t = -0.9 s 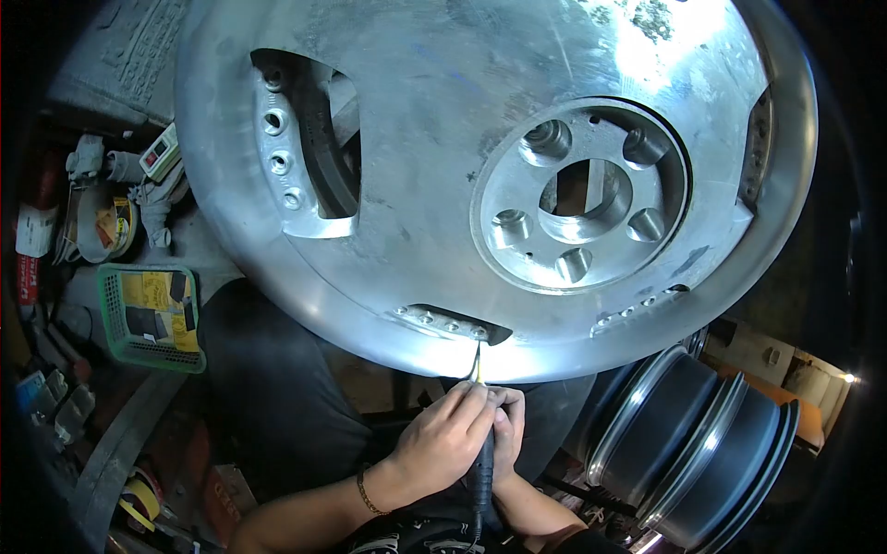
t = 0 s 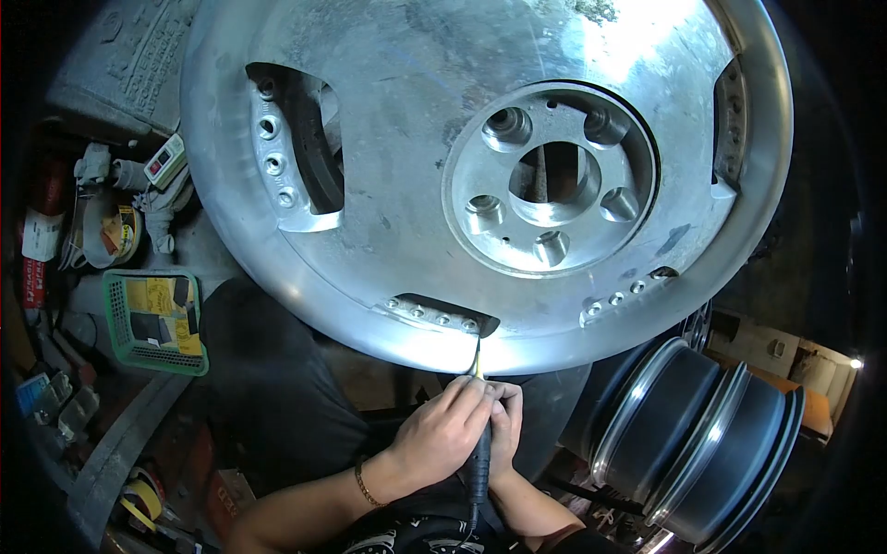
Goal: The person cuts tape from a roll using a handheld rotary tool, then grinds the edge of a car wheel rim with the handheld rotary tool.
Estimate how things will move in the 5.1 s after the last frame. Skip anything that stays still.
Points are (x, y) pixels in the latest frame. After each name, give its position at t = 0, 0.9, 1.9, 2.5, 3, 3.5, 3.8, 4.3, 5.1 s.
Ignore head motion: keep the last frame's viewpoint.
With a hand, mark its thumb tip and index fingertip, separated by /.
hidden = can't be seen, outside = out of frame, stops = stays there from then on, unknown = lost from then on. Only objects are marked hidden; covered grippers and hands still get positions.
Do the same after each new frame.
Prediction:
black rotary tool with yellow tip: (480, 427) (477, 422) (480, 423) (477, 424) (480, 423) (483, 424) (479, 422) (479, 421) (438, 477)
left hand: (476, 422)/(489, 390) (472, 418)/(484, 386) (474, 421)/(488, 387) (474, 418)/(485, 386) (473, 423)/(487, 390) (482, 417)/(493, 390) (478, 413)/(486, 387) (475, 418)/(490, 387) (437, 458)/(467, 456)
right hand: (494, 403)/(487, 397) (488, 398)/(482, 391) (487, 399)/(482, 392) (484, 399)/(481, 393) (485, 400)/(483, 395) (492, 400)/(489, 396) (489, 399)/(485, 393) (492, 398)/(487, 391) (458, 509)/(448, 488)

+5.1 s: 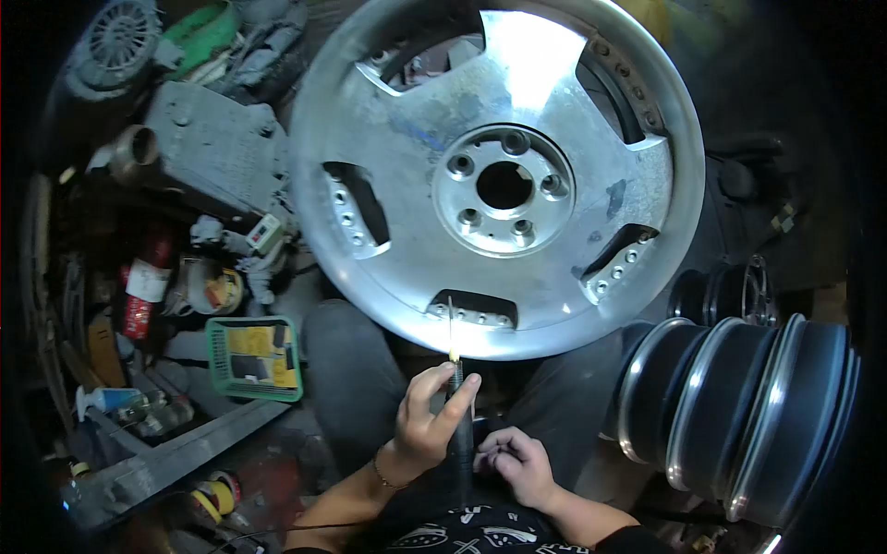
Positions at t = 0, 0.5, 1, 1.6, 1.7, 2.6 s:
black rotary tool with yellow tip: (460, 407) (422, 429) (423, 452) (380, 444) (373, 435) (415, 416)
left hand: (463, 398)/(476, 380) (430, 411)/(443, 428) (441, 438)/(434, 456) (403, 442)/(399, 444) (350, 429)/(342, 441) (126, 208)/(124, 200)
right hand: (488, 457)/(482, 441) (461, 461)/(446, 462) (459, 480)/(424, 486) (394, 504)/(384, 476) (383, 496)/(373, 469) (392, 467)/(379, 441)

